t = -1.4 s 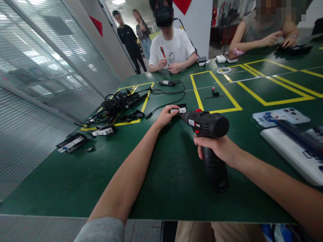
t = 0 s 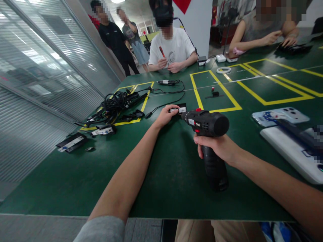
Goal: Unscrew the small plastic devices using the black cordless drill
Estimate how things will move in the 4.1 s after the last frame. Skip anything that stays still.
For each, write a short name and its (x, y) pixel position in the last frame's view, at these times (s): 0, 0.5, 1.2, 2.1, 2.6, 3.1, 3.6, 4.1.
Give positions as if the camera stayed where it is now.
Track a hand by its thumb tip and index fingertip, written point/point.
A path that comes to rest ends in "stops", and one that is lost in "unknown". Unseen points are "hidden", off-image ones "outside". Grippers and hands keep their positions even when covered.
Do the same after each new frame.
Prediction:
black cordless drill: (210, 134) (210, 134) (210, 135) (208, 134) (200, 152) (187, 153) (189, 164) (189, 164)
left hand: (178, 111)/(179, 108) (177, 111)/(179, 108) (178, 111)/(179, 108) (179, 112)/(179, 107) (181, 116)/(179, 105) (182, 115)/(181, 106) (184, 114)/(182, 104) (186, 119)/(185, 103)
right hand: (192, 141)/(196, 141) (192, 141)/(196, 141) (191, 140)/(196, 141) (191, 141)/(194, 142) (190, 153)/(188, 127) (189, 165)/(188, 134) (190, 122)/(192, 111) (191, 106)/(185, 102)

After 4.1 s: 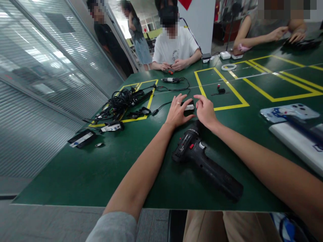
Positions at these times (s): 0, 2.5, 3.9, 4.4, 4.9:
small black plastic device with white label: (188, 108) (80, 175) (80, 175) (89, 173) (99, 170)
silver-white inner cover piece: hidden (193, 120) hidden hidden (87, 170)
left hand: (193, 115)/(192, 100) (135, 138)/(124, 121) unknown
right hand: (199, 103)/(192, 98) (190, 123)/(188, 120) (190, 122)/(188, 117) (196, 118)/(189, 113) (190, 125)/(183, 114)

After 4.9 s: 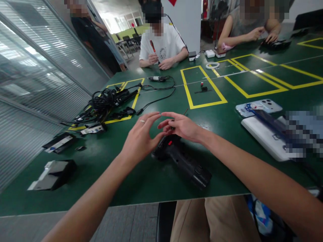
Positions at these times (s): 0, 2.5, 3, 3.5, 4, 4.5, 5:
black cordless drill: (177, 155) (177, 155) (177, 155) (177, 155) (169, 143) (172, 145) (203, 94)
small black plastic device with white label: (63, 174) hidden hidden hidden (160, 111) (169, 107) (167, 107)
right hand: (168, 124)/(162, 113) (169, 127)/(161, 113) (169, 127)/(160, 114) (170, 127)/(160, 117) (158, 148)/(168, 131) (176, 155)/(174, 125) (195, 101)/(191, 102)

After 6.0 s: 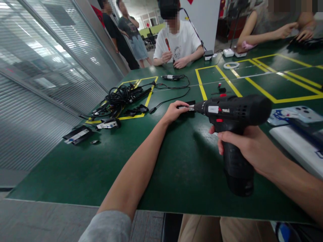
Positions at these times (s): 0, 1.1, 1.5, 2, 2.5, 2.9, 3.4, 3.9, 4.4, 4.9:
black cordless drill: (236, 126) (225, 135) (225, 134) (227, 132) stops
right hand: (215, 134)/(213, 132) (207, 143)/(205, 142) (204, 139)/(205, 142) (209, 139)/(210, 140) stops

